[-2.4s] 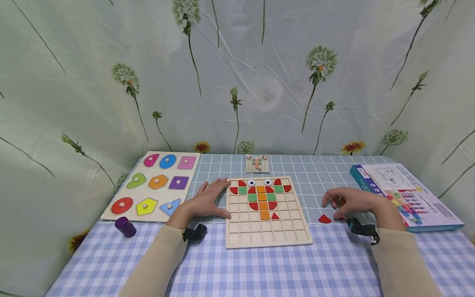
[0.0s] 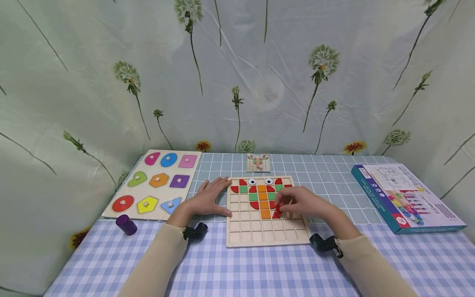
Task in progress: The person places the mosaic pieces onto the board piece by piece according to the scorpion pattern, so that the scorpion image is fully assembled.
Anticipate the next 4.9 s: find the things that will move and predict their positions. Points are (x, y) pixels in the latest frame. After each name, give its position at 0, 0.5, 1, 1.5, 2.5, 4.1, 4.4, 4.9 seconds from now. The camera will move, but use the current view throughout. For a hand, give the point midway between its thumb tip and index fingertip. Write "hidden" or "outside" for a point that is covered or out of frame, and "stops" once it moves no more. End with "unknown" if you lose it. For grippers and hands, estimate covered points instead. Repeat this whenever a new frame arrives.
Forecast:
red quarter-circle mosaic piece: (278, 209) (270, 217) (268, 223) stops
right hand: (276, 209) (267, 217) (262, 224) (262, 224) (273, 218) (275, 216) (288, 210) (312, 209)

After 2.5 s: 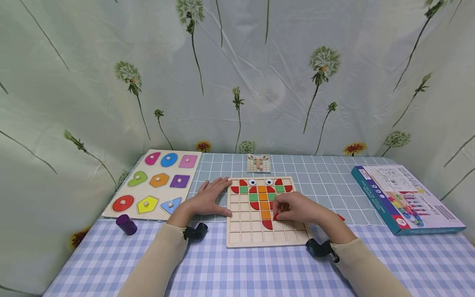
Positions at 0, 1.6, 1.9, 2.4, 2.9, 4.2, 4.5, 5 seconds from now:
small red triangle mosaic piece: (341, 218) (341, 218) (341, 218) (341, 218) (339, 218) (306, 206) (297, 209) (287, 226)
right hand: (274, 218) (275, 216) (288, 210) (312, 209) (334, 219) (302, 210) (292, 214) (282, 228)

